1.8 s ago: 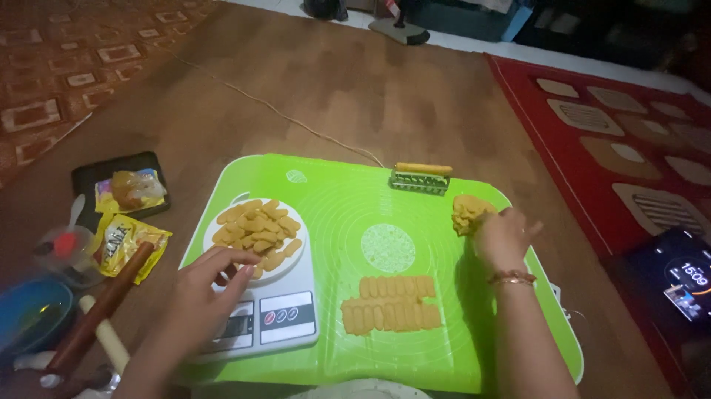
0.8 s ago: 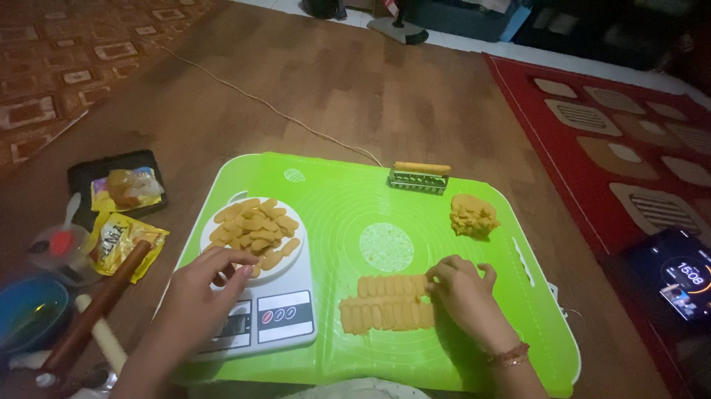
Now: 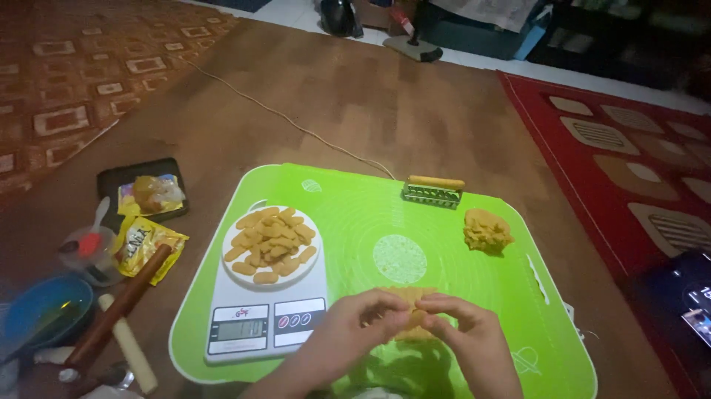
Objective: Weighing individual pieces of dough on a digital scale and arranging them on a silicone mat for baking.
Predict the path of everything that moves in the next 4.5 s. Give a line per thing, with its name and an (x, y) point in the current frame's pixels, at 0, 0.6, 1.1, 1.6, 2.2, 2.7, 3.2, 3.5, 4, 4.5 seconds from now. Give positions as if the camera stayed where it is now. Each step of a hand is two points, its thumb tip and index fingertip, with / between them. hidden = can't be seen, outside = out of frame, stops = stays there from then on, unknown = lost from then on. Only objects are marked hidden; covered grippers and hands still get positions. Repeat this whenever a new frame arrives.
small oblong dough piece: (416, 318) (419, 335) (424, 350) (420, 348) (420, 345) (316, 267) (240, 223) (247, 223) hidden hidden
left hand: (403, 322)/(407, 316) (408, 336)/(411, 344) (426, 359)/(418, 364) (429, 380)/(429, 369) (403, 332)/(418, 354) (312, 277)/(317, 265) (235, 224)/(242, 226) (244, 229)/(246, 230) (221, 226)/(223, 228) (240, 224)/(241, 225)
right hand: (423, 323)/(419, 309) (411, 354)/(412, 336) (405, 367)/(404, 355) (402, 370)/(406, 357) (399, 366)/(407, 326) (420, 371)/(420, 331) (418, 356)/(416, 328) (426, 344)/(429, 326) (446, 339)/(441, 320) (437, 331)/(439, 328)

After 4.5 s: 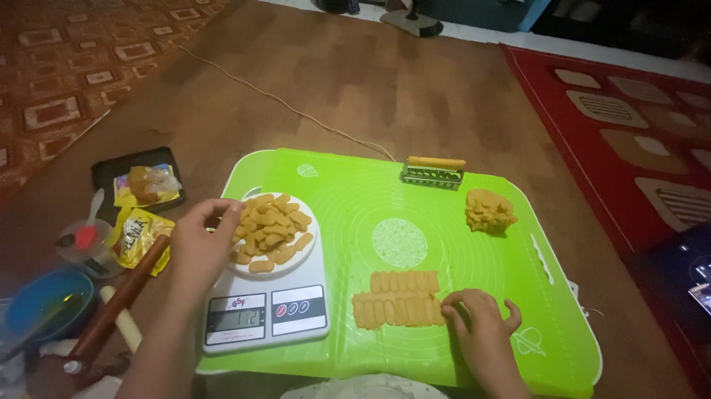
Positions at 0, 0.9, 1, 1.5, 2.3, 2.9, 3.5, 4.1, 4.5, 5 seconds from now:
small oblong dough piece: hidden hidden hidden (432, 311) (432, 311) (425, 319) (425, 326) (420, 327) (422, 332) (420, 333)
left hand: (237, 211)/(239, 212) (417, 306)/(432, 312) (420, 310)/(429, 316) (381, 307)/(392, 295) (402, 318)/(402, 308) (408, 326)/(407, 314) (411, 326)/(410, 319) (419, 339)/(412, 321) (411, 332)/(418, 325) (418, 342)/(413, 325)
right hand: (443, 313)/(444, 311) (460, 314)/(443, 305) (462, 314)/(442, 304) (479, 314)/(477, 301) (435, 342)/(440, 339) (421, 343)/(432, 327) (441, 341)/(438, 331) (418, 357)/(429, 336) stops

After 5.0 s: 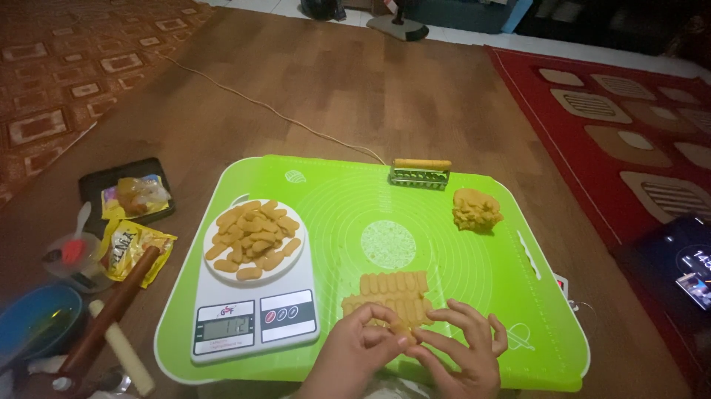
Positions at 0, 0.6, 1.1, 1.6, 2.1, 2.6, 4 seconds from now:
small oblong dough piece: (404, 334) (415, 338) (487, 208) hidden hidden hidden hidden
left hand: (401, 343)/(397, 326) (387, 325)/(413, 334) (380, 324)/(398, 319) (331, 294)/(346, 287) (330, 306)/(346, 303) (335, 309)/(351, 305) (381, 317)/(391, 316)
right hand: (406, 355)/(413, 342) (395, 359)/(412, 326) (480, 205)/(484, 199) (445, 284)/(444, 277) (428, 316)/(427, 304) (428, 310)/(428, 306) (490, 198)/(491, 191)

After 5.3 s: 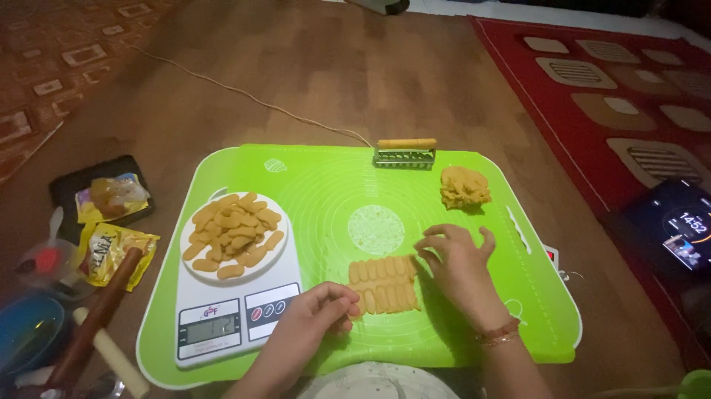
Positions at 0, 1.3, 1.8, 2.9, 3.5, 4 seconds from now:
small oblong dough piece: (409, 296) (413, 281) (397, 303) (380, 310) (325, 270) hidden
left hand: (346, 303)/(359, 304) (353, 306)/(364, 303) (388, 316)/(392, 295) (377, 332)/(385, 320) (325, 277)/(329, 269) (197, 219)/(195, 214)
right hand: (418, 258)/(417, 252) (420, 279)/(416, 267) (407, 306)/(393, 287) (370, 380)/(373, 303) (392, 310)/(396, 288) (409, 278)/(406, 263)

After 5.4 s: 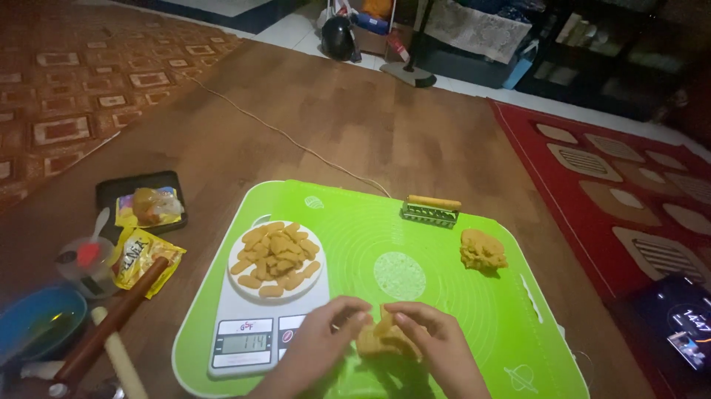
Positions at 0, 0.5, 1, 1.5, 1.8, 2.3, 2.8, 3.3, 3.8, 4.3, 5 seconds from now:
small oblong dough piece: (383, 326) (385, 332) (394, 344) (395, 345) (367, 334) (356, 304) (269, 230) hidden hidden hidden hidden
left hand: (364, 320)/(371, 312) (378, 337)/(383, 333) (381, 351)/(385, 349) (382, 352)/(382, 352) (364, 335)/(364, 329) (346, 302)/(359, 297) (277, 231)/(276, 233) (263, 237)/(264, 239) (353, 296)/(359, 285) (360, 313)/(366, 305) (347, 310)/(353, 305)
right hand: (397, 321)/(386, 310) (382, 347)/(375, 332) (374, 360)/(370, 341) (366, 369)/(370, 342) (398, 338)/(401, 314) (404, 327)/(396, 320) (389, 319)/(387, 311) (390, 310)/(391, 313) (393, 310)/(388, 307) (387, 321)/(386, 321) (390, 332)/(390, 332)

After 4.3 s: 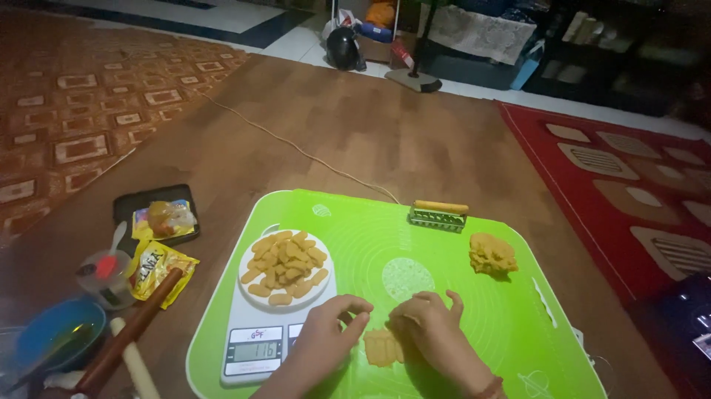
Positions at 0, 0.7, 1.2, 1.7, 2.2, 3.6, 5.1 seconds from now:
ragged dough scrap: hidden hidden hidden (405, 321) (458, 319) (439, 323) hidden
left hand: (363, 321)/(369, 312) (350, 318)/(357, 313) (369, 314)/(382, 335) (376, 324)/(379, 334) (370, 343)/(371, 349) (371, 334)/(371, 337) (365, 331)/(366, 325)
right hand: (391, 329)/(391, 328) (395, 339)/(395, 339) (397, 346)/(399, 350) (417, 335)/(400, 322) (467, 326)/(457, 311) (432, 339)/(435, 319) (441, 342)/(440, 336)

